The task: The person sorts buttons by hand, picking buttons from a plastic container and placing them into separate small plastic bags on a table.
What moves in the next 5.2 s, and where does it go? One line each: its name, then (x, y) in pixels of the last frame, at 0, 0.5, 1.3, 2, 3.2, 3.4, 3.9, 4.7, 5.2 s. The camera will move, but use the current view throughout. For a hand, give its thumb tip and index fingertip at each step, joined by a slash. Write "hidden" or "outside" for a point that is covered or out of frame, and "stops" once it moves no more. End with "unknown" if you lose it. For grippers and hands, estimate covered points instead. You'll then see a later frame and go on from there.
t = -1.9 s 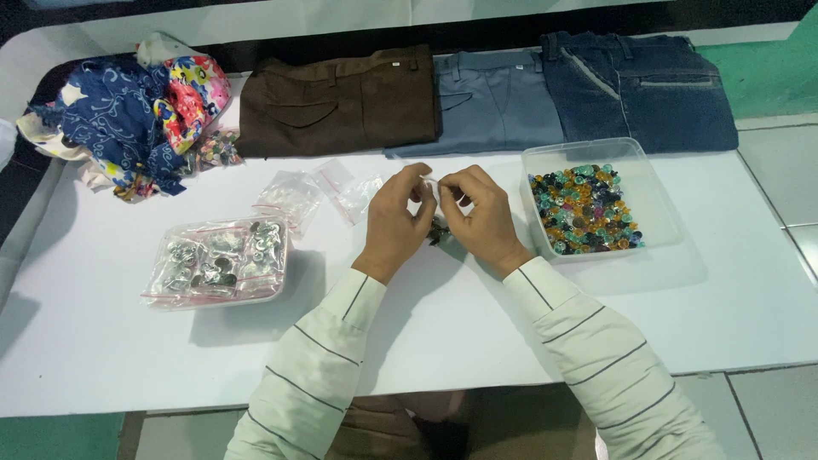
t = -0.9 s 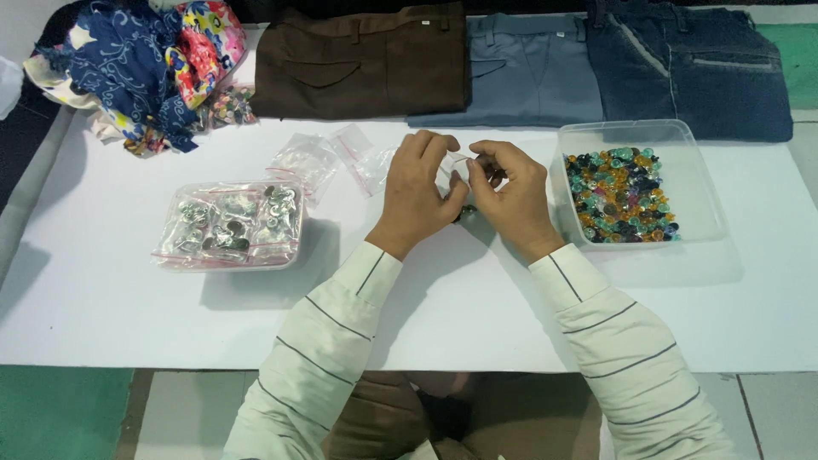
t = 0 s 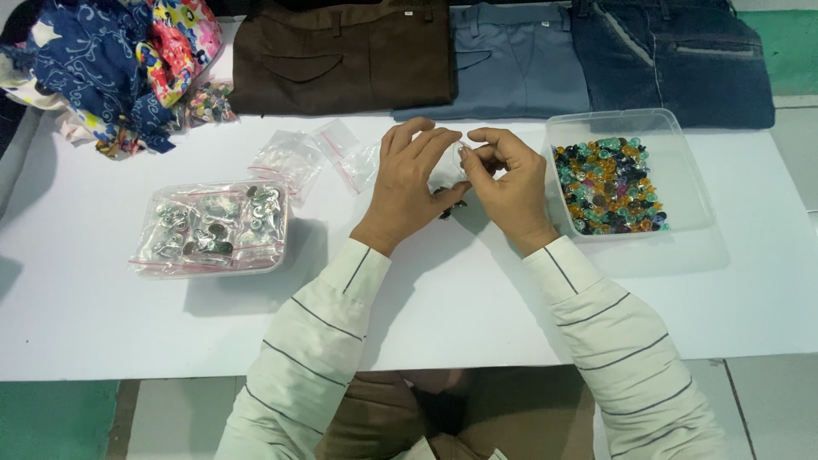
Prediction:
small clear zip bag: (450, 162) (421, 147) (416, 149) (425, 151) (426, 156) (436, 158) (409, 141) (436, 161) (410, 144)
bunch of metal buttons: (450, 206) (450, 206) (450, 206) (450, 206) (450, 206) (450, 206) (450, 206) (427, 173) (400, 152)
left hand: (463, 184)/(462, 137) (442, 156)/(428, 123) (437, 155)/(420, 125) (448, 158)/(434, 129) (450, 163)/(434, 129) (461, 169)/(446, 134) (434, 141)/(410, 112) (465, 173)/(450, 137) (435, 146)/(413, 116)
right hand: (464, 148)/(466, 136) (460, 160)/(454, 154) (457, 186)/(448, 174) (465, 141)/(451, 127) (462, 146)/(449, 140) (462, 146)/(441, 132) (430, 229)/(438, 194) (459, 146)/(457, 139) (438, 207)/(435, 186)

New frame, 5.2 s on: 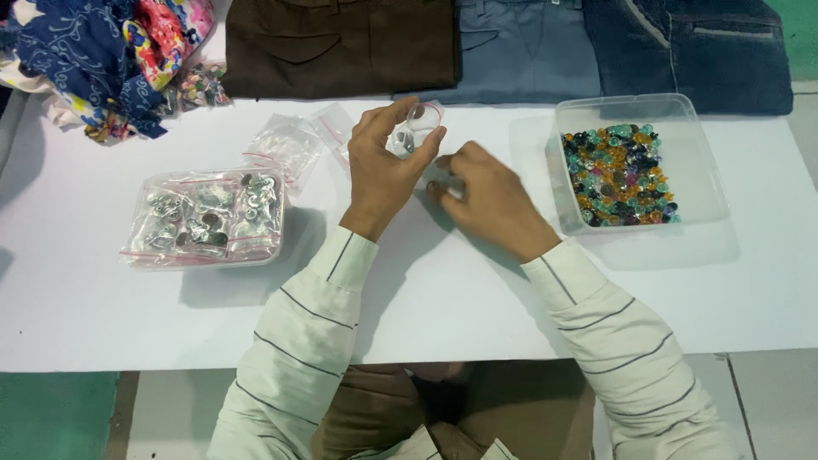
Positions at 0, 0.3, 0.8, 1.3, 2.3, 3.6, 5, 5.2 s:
small clear zip bag: (415, 129) (416, 132) (429, 140) (417, 138) (429, 144) (425, 166) (462, 155) (457, 165)
bunch of metal buttons: (405, 138) (406, 139) (416, 151) (408, 148) (418, 154) (423, 190) (446, 171) (442, 182)
left hand: (442, 132)/(418, 99) (442, 134)/(420, 103) (453, 145)/(434, 111) (444, 139)/(422, 110) (459, 153)/(439, 118) (423, 151)/(419, 130) (450, 177)/(453, 149) (444, 192)/(445, 158)
right hand: (443, 195)/(441, 173) (446, 189)/(441, 186) (480, 130)/(474, 129) (470, 139)/(465, 133) (450, 127)/(450, 127) (438, 179)/(440, 182) (468, 142)/(469, 143) (464, 154)/(465, 155)

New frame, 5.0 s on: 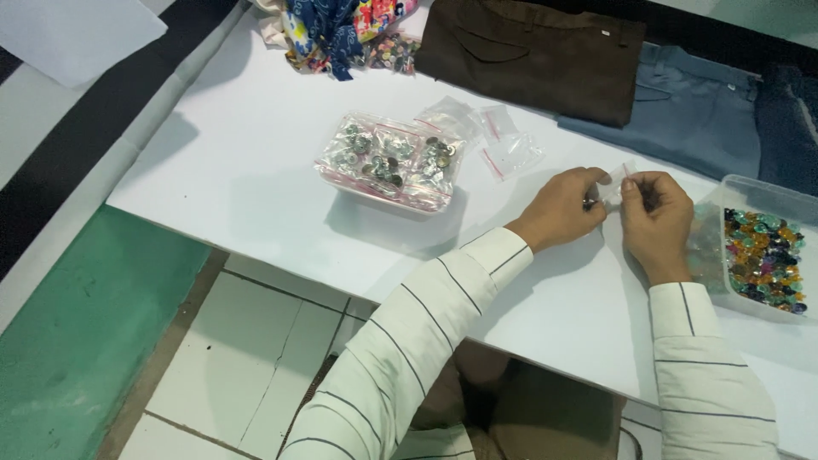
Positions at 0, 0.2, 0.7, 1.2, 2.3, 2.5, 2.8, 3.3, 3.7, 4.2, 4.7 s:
small clear zip bag: (610, 192) (603, 198) (573, 226) (475, 200) (366, 168) (388, 165) stops
bunch of metal buttons: (589, 201) (584, 208) (553, 232) (456, 214) (370, 171) (379, 172) stops
left hand: (601, 206)/(610, 183) (594, 217)/(603, 188) (562, 245)/(567, 208) (462, 229)/(450, 209) (351, 184)/(336, 148) (362, 185)/(343, 148) (428, 201)/(424, 166) (570, 227)/(580, 192) (598, 189)/(606, 175) (607, 197)/(617, 184) (595, 207)/(608, 190)
right hand: (628, 182)/(627, 183) (621, 191)/(620, 192) (595, 221)/(593, 221) (506, 187)/(513, 181) (360, 143)/(363, 114) (426, 127)/(433, 100) (541, 169)/(552, 147) (585, 217)/(598, 188) (602, 211)/(599, 190) (616, 223)/(611, 202) (647, 233)/(636, 216)

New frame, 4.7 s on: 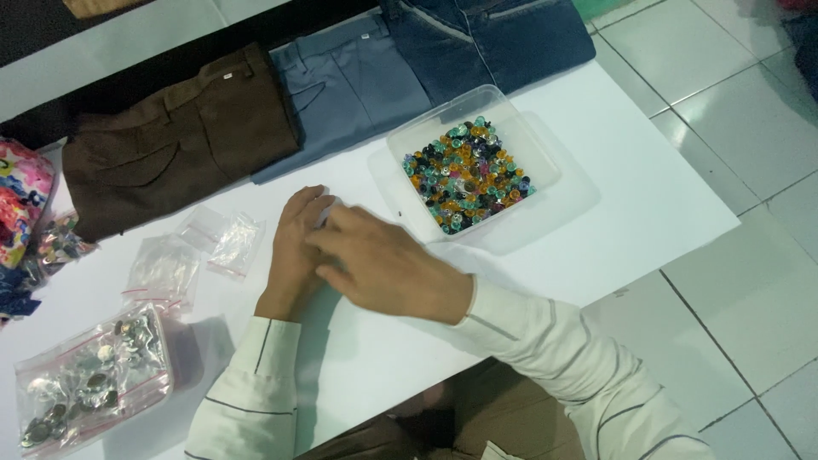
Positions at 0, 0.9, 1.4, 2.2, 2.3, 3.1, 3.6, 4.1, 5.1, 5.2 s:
left hand: (329, 229)/(330, 204) (329, 218)/(330, 199) (331, 220)/(332, 199) (332, 223)/(333, 201) (334, 210)/(341, 193) (426, 154)/(427, 142) (418, 157)/(422, 150) (425, 158)/(434, 153) stops
right hand: (321, 268)/(316, 249) (468, 149)/(464, 141) (459, 153)/(453, 141) (452, 157)/(433, 155) (453, 154)/(429, 146) (454, 145)/(414, 101) (465, 140)/(456, 141) (466, 166)/(464, 159) (444, 141)/(435, 159) (445, 137)/(436, 158)

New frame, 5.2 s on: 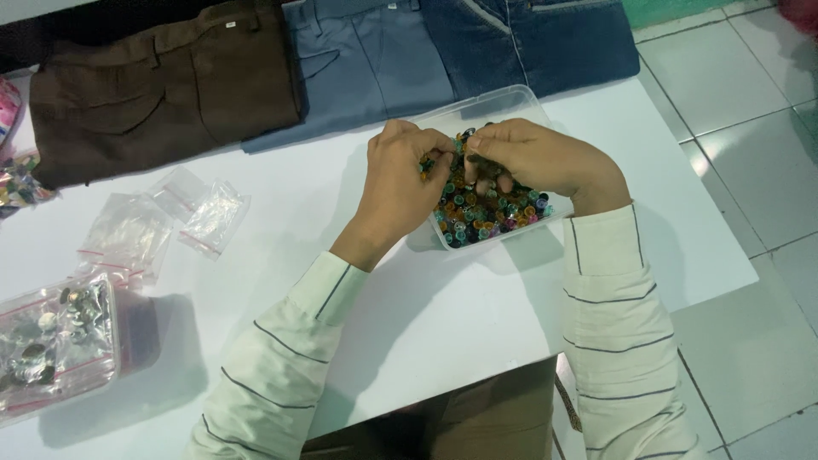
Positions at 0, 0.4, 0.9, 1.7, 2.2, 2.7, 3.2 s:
few dark plastic buttons: (474, 160) (460, 141) (448, 147) (337, 216) (329, 243) (329, 245) hidden
left hand: (444, 159)/(453, 152) (447, 151)/(453, 146) (432, 140)/(441, 138) (333, 223)/(334, 218) (320, 247)/(327, 239) (308, 237)/(323, 229) (404, 182)/(418, 174)
right hand: (473, 138)/(458, 158) (465, 140)/(470, 154) (461, 147)/(451, 128) (358, 217)/(345, 217) (338, 247)/(333, 245) (338, 252)/(331, 238) (487, 129)/(487, 117)

